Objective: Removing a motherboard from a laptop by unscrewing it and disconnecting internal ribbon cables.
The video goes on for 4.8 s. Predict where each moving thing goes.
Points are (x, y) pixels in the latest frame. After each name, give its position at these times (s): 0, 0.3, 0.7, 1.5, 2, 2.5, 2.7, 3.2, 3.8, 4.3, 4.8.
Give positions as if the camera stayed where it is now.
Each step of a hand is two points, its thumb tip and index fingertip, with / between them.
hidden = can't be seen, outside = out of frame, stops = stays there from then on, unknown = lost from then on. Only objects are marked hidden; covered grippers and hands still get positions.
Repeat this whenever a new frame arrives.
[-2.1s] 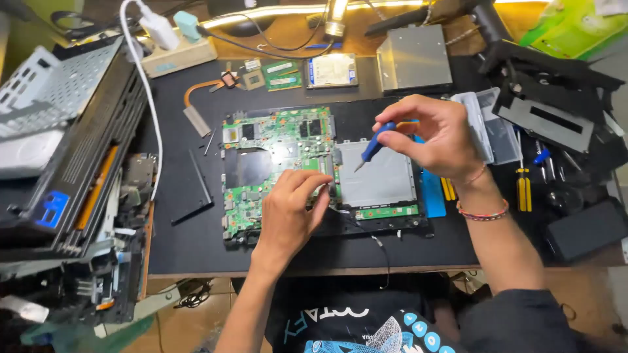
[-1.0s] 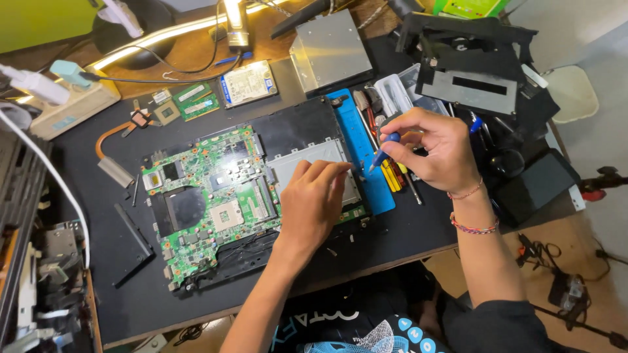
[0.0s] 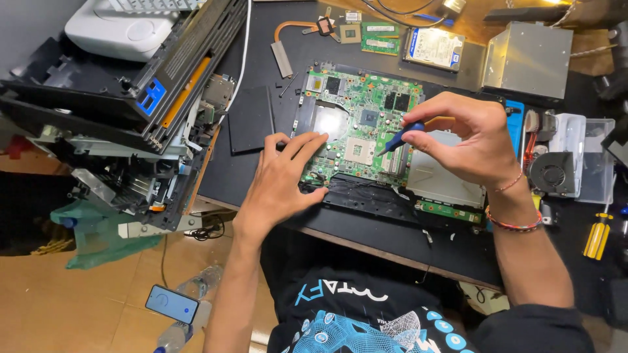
small blue screwdriver: (400, 138) (401, 140) (380, 155) (373, 159) (375, 172) (372, 162) (366, 168) (365, 165) (377, 156) (369, 158) (348, 168)
left hand: (323, 189)/(325, 136) (322, 188)/(329, 140) (322, 190)/(331, 148) (330, 192)/(332, 150) (359, 185)/(368, 166) (362, 172)/(372, 165) (364, 173)/(359, 167) (373, 169)/(358, 167) (378, 167)/(367, 161) (366, 165)/(378, 136) (361, 168)/(355, 159)
right hand: (402, 137)/(407, 118) (401, 138)/(406, 122) (379, 152)/(371, 144) (371, 159)/(363, 153) (367, 176)/(381, 171) (363, 165)/(376, 160) (359, 171)/(364, 164) (362, 172)/(363, 162) (366, 162)/(370, 147) (367, 166)/(374, 164) (395, 140)/(391, 134)

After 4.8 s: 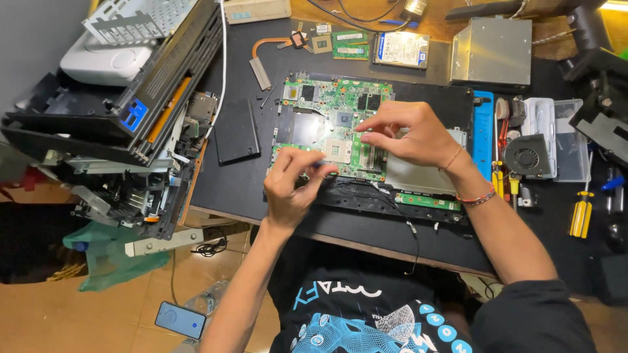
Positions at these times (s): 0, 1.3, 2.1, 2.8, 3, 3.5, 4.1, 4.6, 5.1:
small blue screwdriver: (319, 165) (337, 160) (338, 159) (337, 164) (338, 166) (334, 159) (342, 156) (344, 159) (336, 158)
left hand: (333, 165)/(324, 156) (340, 162)/(355, 149) (349, 162)/(345, 146) (339, 165)/(348, 149) (347, 168)/(349, 153) (340, 164)/(338, 146) (346, 162)/(353, 146) (348, 163)/(351, 151) (348, 160)/(339, 149)
right hand: (362, 136)/(358, 130) (365, 119)/(363, 113) stops

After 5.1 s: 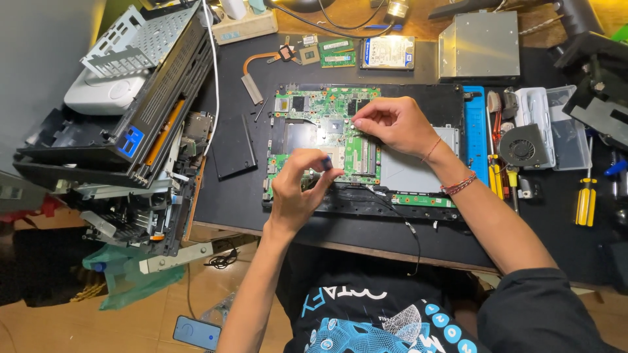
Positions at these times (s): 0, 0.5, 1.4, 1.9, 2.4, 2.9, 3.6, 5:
small blue screwdriver: (326, 165) (323, 165) (296, 158) (297, 159) (371, 155) (449, 152) (332, 152) hidden
left hand: (339, 165)/(327, 156) (339, 169)/(330, 151) (309, 159)/(290, 140) (310, 161)/(293, 142) (378, 156)/(358, 157) (450, 155)/(431, 158) (346, 151)/(326, 147) (297, 151)/(278, 122)
right hand: (357, 123)/(353, 118) (356, 123)/(352, 117) (331, 175)/(338, 172) (335, 177)/(336, 173) (405, 152)/(415, 149) (496, 157)/(499, 163) (345, 157)/(349, 149) (384, 141)/(388, 126)

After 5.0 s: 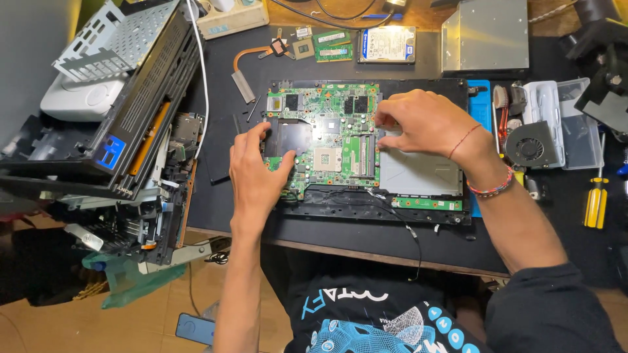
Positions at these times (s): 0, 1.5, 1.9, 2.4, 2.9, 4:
small blue screwdriver: hidden hidden hidden (401, 107) (292, 187) (289, 190)
left hand: (290, 156)/(268, 126) (274, 150)/(261, 129) (275, 151)/(265, 132) (242, 159)/(244, 146) (248, 204)/(261, 194) (251, 205)/(264, 200)
right hand: (381, 144)/(385, 127) (378, 151)/(386, 131) (382, 142)/(390, 123) (409, 114)/(418, 114) (294, 196)/(286, 183) (289, 196)/(290, 188)

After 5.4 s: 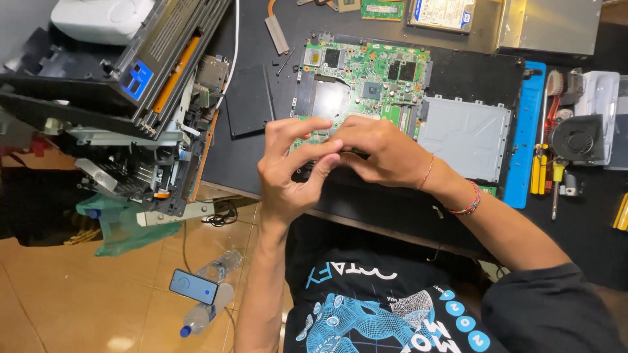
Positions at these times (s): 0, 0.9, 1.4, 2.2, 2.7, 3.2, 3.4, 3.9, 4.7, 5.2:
small blue screwdriver: (339, 150) (334, 151) (335, 158) (339, 151) (324, 156) (326, 157) (331, 154) (335, 158) (337, 154) (322, 147)
left hand: (339, 150)/(342, 144) (336, 153)/(331, 152) (334, 159)/(336, 157) (344, 156)/(344, 140) (340, 160)/(328, 144) (337, 163)/(329, 144) (332, 158)/(332, 146) (326, 159)/(335, 143) (334, 160)/(341, 151) (316, 148)/(314, 131)
right hand: (332, 155)/(334, 154) (325, 160)/(323, 152) (324, 162)/(323, 158) (327, 169)/(332, 153) (322, 166)/(327, 152) (321, 170)/(328, 154) (323, 167)/(326, 157) (321, 167)/(324, 159) (319, 163)/(327, 156) (328, 155)/(319, 149)

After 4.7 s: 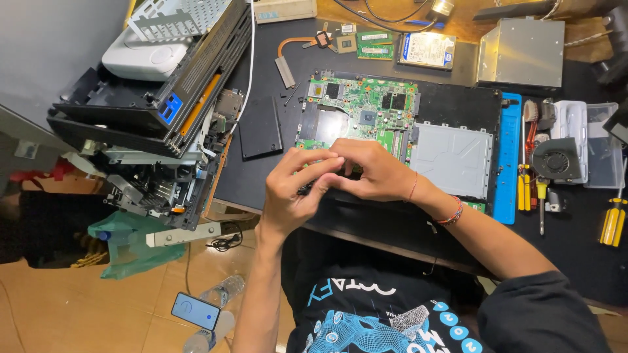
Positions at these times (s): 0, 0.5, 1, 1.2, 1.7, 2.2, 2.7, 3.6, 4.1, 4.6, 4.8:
small blue screwdriver: (339, 167) (326, 162) (400, 131) (483, 123) (526, 137) (496, 137) (500, 138) (508, 141) stops
green laptop motherboard: (356, 130) (356, 130) (356, 130) (356, 130) (356, 130) (356, 130) (356, 130) (359, 130) (361, 125) (360, 117) (359, 116)
left hand: (336, 170)/(342, 163) (321, 162)/(320, 147) (388, 164)/(387, 163) (450, 173)/(436, 175) (513, 184)/(517, 173) (401, 130)/(410, 118) (359, 153)/(338, 111) (347, 168)/(341, 120) (352, 165)/(343, 118) (329, 116)/(317, 94) (316, 106)/(306, 86)
right hand: (323, 177)/(331, 170) (331, 169)/(323, 164) (398, 145)/(396, 132) (485, 135)/(486, 114) (538, 149)/(541, 128) (501, 148)/(506, 122) (480, 133)/(492, 116) (393, 169)/(393, 117) (397, 164)/(400, 119) (409, 153)/(410, 114) (407, 152)/(409, 115)

